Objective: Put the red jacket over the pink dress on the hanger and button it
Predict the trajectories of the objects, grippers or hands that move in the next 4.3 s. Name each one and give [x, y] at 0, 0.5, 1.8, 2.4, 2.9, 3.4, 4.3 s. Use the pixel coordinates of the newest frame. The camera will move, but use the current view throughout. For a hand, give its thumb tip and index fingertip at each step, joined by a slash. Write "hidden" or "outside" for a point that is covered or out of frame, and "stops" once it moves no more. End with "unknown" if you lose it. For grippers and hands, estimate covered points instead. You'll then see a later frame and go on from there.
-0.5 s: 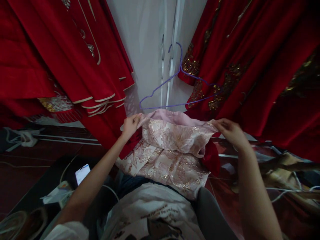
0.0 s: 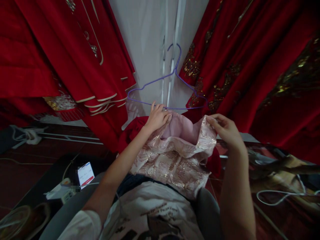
red jacket with pearl clasps: [134, 131] [134, 131] [134, 131] [134, 131] [134, 131] [126, 135] [142, 119]
pink brocade dress: [173, 155] [174, 157] [165, 149] [165, 148] [165, 148] [165, 147] [169, 150]
left hand: [171, 115]/[170, 116] [162, 115]/[160, 119] [126, 105]/[128, 108] [136, 88]/[138, 92] [135, 104]/[137, 110] [137, 113]/[135, 118] [168, 89]/[167, 92]
right hand: [208, 119]/[207, 121] [220, 117]/[221, 117] [206, 92]/[207, 95] unknown

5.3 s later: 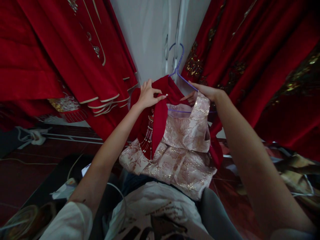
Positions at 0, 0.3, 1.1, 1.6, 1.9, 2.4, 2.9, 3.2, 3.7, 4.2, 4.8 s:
red jacket with pearl clasps: [155, 115] [159, 110] [157, 110] [162, 113] [165, 109] [167, 106] [169, 110] [169, 109] [169, 109] [169, 109] [172, 109]
pink brocade dress: [175, 148] [172, 164] stops
left hand: [168, 97]/[161, 95] [167, 95]/[161, 95] [168, 97]/[163, 97] [168, 97]/[163, 97] [169, 97]/[164, 97] [172, 117]/[172, 115] [172, 114]/[171, 111] [173, 114]/[175, 112] [177, 112]/[176, 111] [180, 112]/[179, 113] [178, 113]/[174, 113]
right hand: [191, 81]/[196, 87] [205, 90]/[202, 84] unknown

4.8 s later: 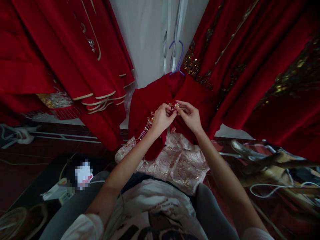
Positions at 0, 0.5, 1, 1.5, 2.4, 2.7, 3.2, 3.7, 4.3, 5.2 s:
red jacket with pearl clasps: [170, 107] [171, 110] [170, 109] [170, 109] [171, 112] stops
left hand: [175, 112]/[172, 111] [168, 112]/[170, 110] [175, 110]/[174, 109] [174, 111]/[174, 110] [161, 114]/[163, 113] [156, 120]/[150, 116] [152, 117]/[149, 115] [154, 117]/[153, 116] [156, 119]/[156, 116] [156, 122]/[154, 116]
right hand: [177, 108]/[176, 101] [176, 109]/[175, 103] [177, 108]/[175, 101] [175, 109]/[175, 103] [181, 130]/[180, 115] [201, 115]/[204, 114] [170, 122]/[172, 121] [161, 126]/[163, 121] [162, 121]/[159, 115] [163, 118]/[159, 116]

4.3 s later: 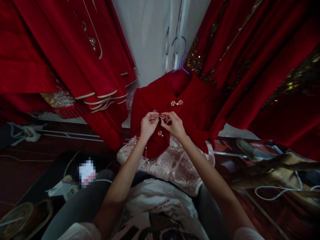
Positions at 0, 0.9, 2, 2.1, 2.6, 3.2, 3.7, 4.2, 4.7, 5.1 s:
left hand: [158, 119]/[158, 115] [158, 121]/[156, 115] [163, 138]/[163, 135] [164, 138]/[163, 136] [164, 139]/[163, 135] [162, 137]/[162, 135] [154, 130]/[153, 128] [164, 139]/[164, 136] [165, 138]/[164, 137] [157, 116]/[157, 116]
right hand: [164, 120]/[161, 115] [165, 117]/[161, 115] [177, 139]/[176, 135] [175, 140]/[175, 135] [167, 134]/[164, 132] [166, 133]/[163, 131] [186, 123]/[184, 121] [172, 137]/[169, 134] [168, 137]/[168, 135] [174, 140]/[174, 138]

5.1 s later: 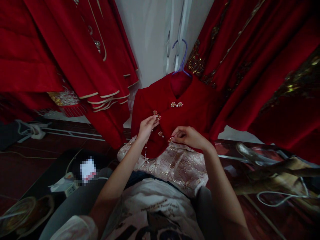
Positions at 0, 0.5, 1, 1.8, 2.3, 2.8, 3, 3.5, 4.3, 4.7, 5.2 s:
red jacket with pearl clasps: [173, 113] [172, 113] [172, 116] [174, 118] [173, 91] [165, 101] [132, 129] stops
pink brocade dress: [169, 167] [169, 167] [169, 167] [169, 167] [169, 167] [169, 167] [169, 145] [171, 144] [174, 153] [177, 152] [175, 150]
purple hanger: [182, 70] [182, 70] [182, 70] [182, 70] [182, 70] [182, 70] [182, 70] [182, 70] [173, 70] [173, 70] [178, 70]
left hand: [156, 116]/[157, 116] [158, 116]/[159, 116] [177, 107]/[177, 105] [178, 100]/[179, 95] [139, 95]/[139, 80] [139, 85]/[141, 95] [143, 85]/[145, 94] [135, 91]/[133, 100] [165, 113]/[163, 113] [163, 112]/[162, 113] [173, 116]/[173, 118]
right hand: [173, 140]/[173, 138] [173, 140]/[172, 138] [183, 147]/[182, 145] [187, 122]/[186, 116] [185, 100]/[201, 94] [217, 83]/[220, 100] [217, 88]/[217, 96] [223, 108]/[221, 110] [212, 118]/[213, 121] [232, 110]/[230, 111] [206, 85]/[204, 87]

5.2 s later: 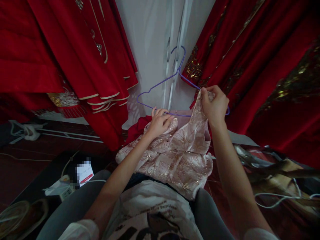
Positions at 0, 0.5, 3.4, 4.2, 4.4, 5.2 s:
red jacket with pearl clasps: [138, 128] [138, 128] hidden [157, 112] [157, 109] [160, 106]
pink brocade dress: [174, 152] [168, 146] [169, 145] [175, 148] [176, 150] [177, 147]
left hand: [173, 118]/[172, 121] [125, 98]/[125, 106] unknown
right hand: [204, 89]/[203, 91] [212, 89]/[214, 92] [205, 91]/[209, 95] [203, 89]/[206, 94] [192, 84]/[195, 97] [186, 84]/[185, 92]

